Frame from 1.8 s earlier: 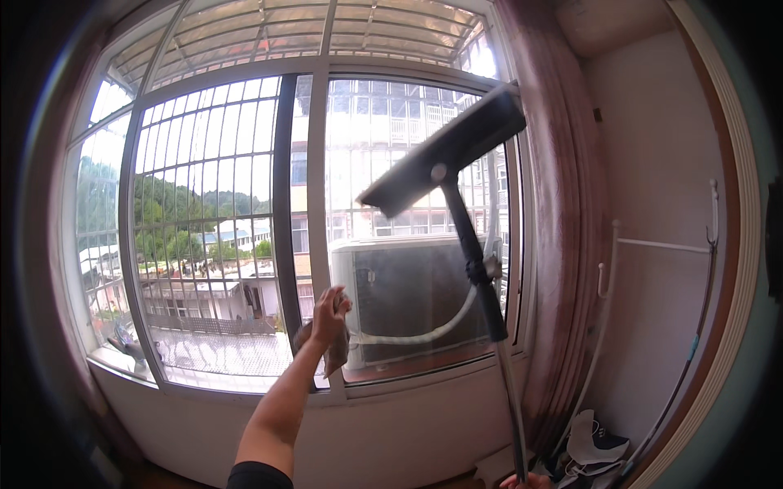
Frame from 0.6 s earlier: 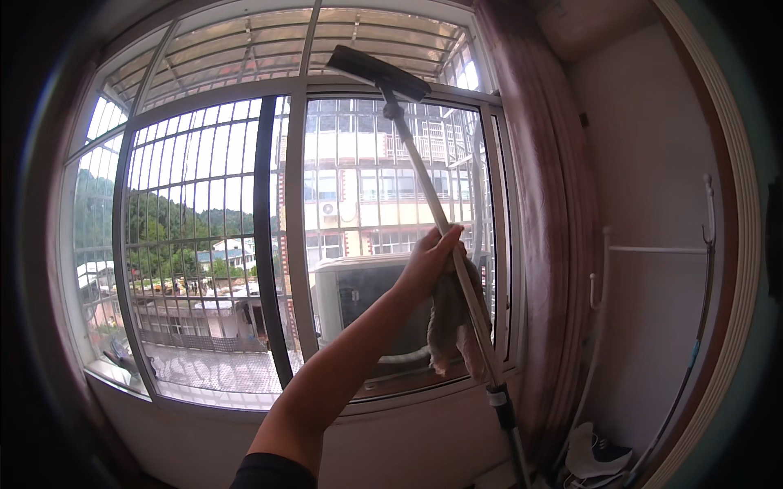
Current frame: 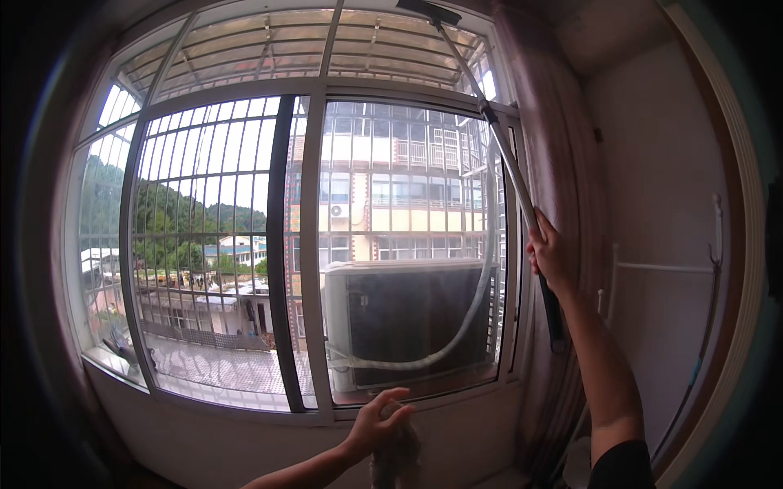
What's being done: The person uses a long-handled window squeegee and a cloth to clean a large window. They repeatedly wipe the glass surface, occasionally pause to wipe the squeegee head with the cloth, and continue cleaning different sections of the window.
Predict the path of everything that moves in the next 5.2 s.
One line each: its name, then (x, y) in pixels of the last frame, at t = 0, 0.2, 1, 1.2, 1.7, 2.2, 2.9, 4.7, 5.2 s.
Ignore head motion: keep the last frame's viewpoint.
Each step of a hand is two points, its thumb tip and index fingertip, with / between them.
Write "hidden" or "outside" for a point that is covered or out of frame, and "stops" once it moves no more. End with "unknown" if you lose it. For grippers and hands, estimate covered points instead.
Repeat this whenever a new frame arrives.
long-handled window squeegee: (493, 122) (484, 111) (526, 170) (548, 195) (589, 174) (605, 173) (540, 258) (400, 451) (402, 447)
beige cleaning cloth: (396, 452) (369, 465) (404, 481) (424, 486) outside outside (543, 385) (353, 396) (336, 432)
left hand: (410, 408)/(406, 392) (380, 433)/(374, 420) (419, 455)/(417, 446) (442, 459)/(440, 448) (486, 462)/(486, 451) (507, 464)/(504, 452) (567, 316)/(567, 302) (364, 352)/(362, 339) (336, 408)/(335, 397)
right hand: (531, 232)/(534, 211) (517, 189)/(519, 171) (593, 291)/(593, 270) (622, 324)/(620, 301) (708, 293)/(699, 275) (718, 289)/(711, 273) outside outside outside

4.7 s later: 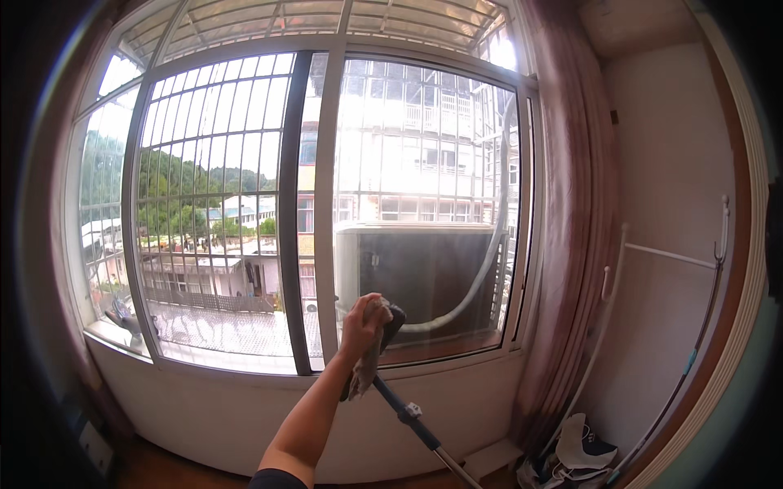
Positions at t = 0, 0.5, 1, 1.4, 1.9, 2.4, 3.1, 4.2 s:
long-handled window squeegee: (410, 416) (412, 411) (425, 311) (402, 293) (460, 170) (488, 115) (487, 100) (523, 114)
beige cleaning cloth: (367, 357) (346, 395) (420, 442) (433, 388) (459, 276) (386, 395) (386, 402) (388, 416)
left hand: (379, 312)/(377, 298) (346, 370)/(345, 359) (422, 408)/(427, 413) (443, 346)/(446, 350) (459, 179)/(457, 193) (406, 324)/(406, 326) (403, 340)/(405, 341) (417, 362)/(418, 362)
right hand: outside outside (482, 437)/(483, 420) (469, 477)/(479, 451) (523, 460)/(519, 450) (522, 212)/(528, 189) (516, 182)/(521, 163) (579, 194)/(578, 175)

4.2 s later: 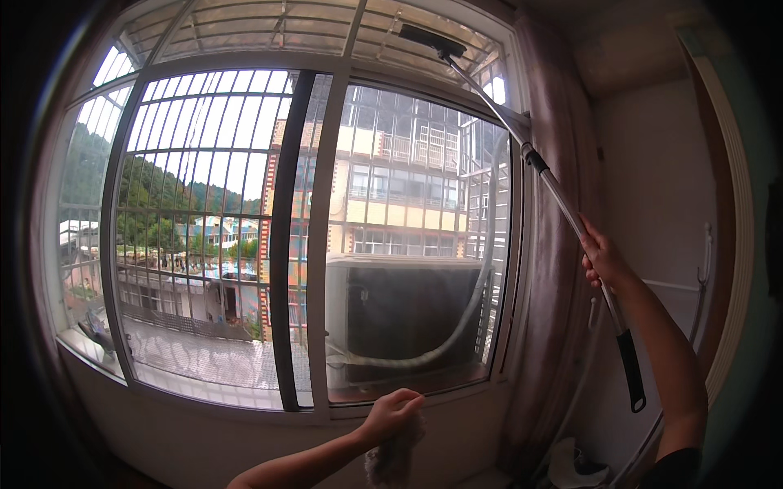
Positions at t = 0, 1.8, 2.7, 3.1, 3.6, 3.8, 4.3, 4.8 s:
long-handled window squeegee: (532, 156) (521, 258) (483, 415) (448, 462) (445, 466) (447, 461) (417, 474) (468, 458)
beige cleaning cloth: (394, 455) (525, 370) (418, 460) (428, 393) (367, 466) (345, 487) (367, 476) (312, 484)
left hand: (421, 400)/(421, 400) (539, 294)/(544, 290) (423, 425)/(418, 417) (446, 365)/(445, 345) (358, 450)/(354, 440) (341, 472)/(337, 466) (354, 470)/(356, 454) (304, 467)/(313, 461)
right hand: (583, 235)/(580, 217) outside outside outside outside outside outside outside

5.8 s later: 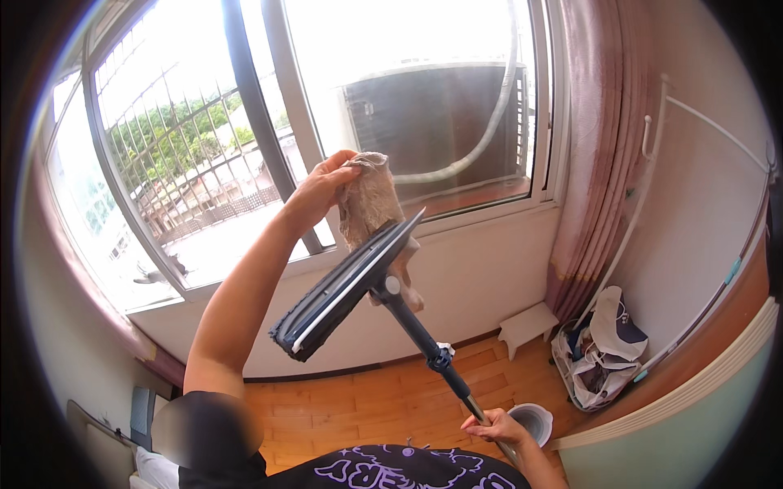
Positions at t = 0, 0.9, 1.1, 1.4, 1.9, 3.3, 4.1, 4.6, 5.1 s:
long-handled window squeegee: (434, 352) (445, 306) (449, 299) (445, 296) (434, 291) (481, 254) (454, 255) (461, 238) (460, 235)
beige cleaning cloth: (372, 210) (453, 212) (418, 161) (429, 174) (375, 200) (451, 156) (359, 146) (362, 143) (369, 142)
left hand: (357, 167)/(365, 162) (388, 142)/(385, 143) (344, 81)/(356, 102) (246, 201)/(257, 207) (399, 136)/(378, 109) (337, 221)/(326, 170) (253, 169)/(244, 145) (272, 182)/(253, 149) (268, 154)/(276, 157)
right hand: (467, 430)/(462, 428) (476, 379)/(475, 375) (477, 376)/(475, 373) (469, 370)/(466, 364) (463, 359)/(462, 356) (472, 342)/(471, 340) (462, 351)/(462, 343) (461, 338)/(456, 329) (453, 340)/(450, 333)

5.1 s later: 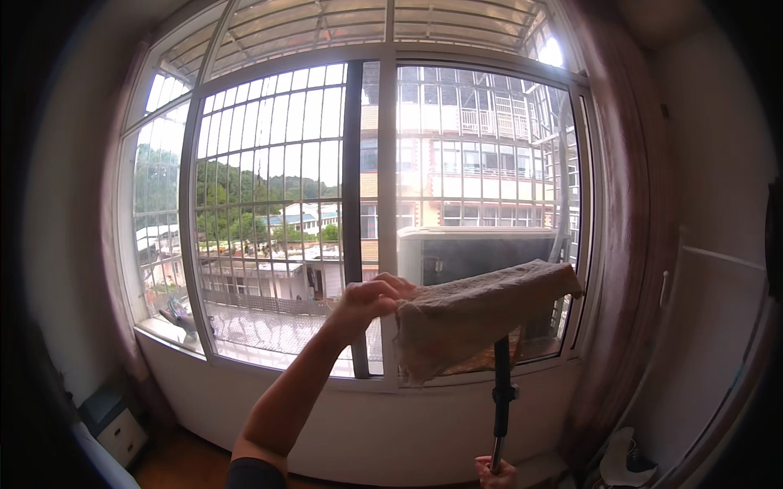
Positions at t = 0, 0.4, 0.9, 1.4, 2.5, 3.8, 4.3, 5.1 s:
long-handled window squeegee: (503, 385) (502, 377) (519, 323) (498, 335) (453, 347) (466, 299) (482, 226) (465, 200)
beige cleaning cloth: (475, 315) (462, 306) (485, 221) (460, 237) (492, 262) (433, 180) (453, 51) (421, 52)
left hand: (396, 302)/(402, 306) (354, 238)/(378, 242) (419, 333)/(403, 314) (395, 238)/(390, 231) (513, 211)/(504, 178) (464, 452)/(464, 443) (485, 308)/(482, 319) (480, 223)/(458, 203)
right hand: (480, 466)/(479, 460) (478, 461)/(477, 458) (490, 408)/(487, 405) (474, 421)/(471, 417) (457, 431)/(471, 418) (458, 365)/(454, 347) (453, 441)/(455, 427) (471, 375)/(488, 348)

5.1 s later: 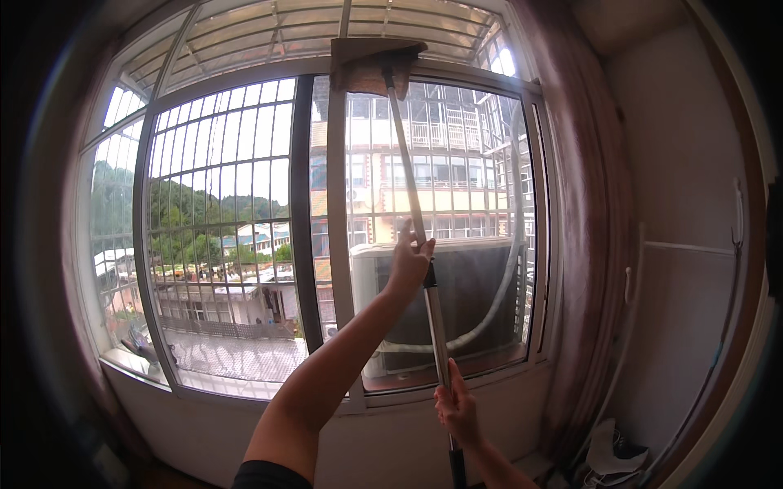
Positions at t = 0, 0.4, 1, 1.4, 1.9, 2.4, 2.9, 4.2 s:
long-handled window squeegee: (416, 214) (424, 226) (476, 226) (501, 242) (551, 241) (569, 236) (564, 229) (563, 221)
beige cleaning cloth: (371, 64) (375, 68) (444, 71) (470, 73) (512, 82) (516, 83) (521, 78) (459, 72)
left hand: (432, 237)/(409, 217) (443, 262)/(418, 228) (493, 264)/(470, 224) (506, 298)/(489, 261) (389, 476)/(370, 456) outside outside unknown
right hand: (438, 390)/(452, 362) (439, 395)/(454, 366) (471, 373)/(483, 351) (491, 362)/(501, 342) (545, 335)/(552, 319) (573, 328)/(575, 314) (570, 319)/(572, 304) (601, 355)/(600, 326)

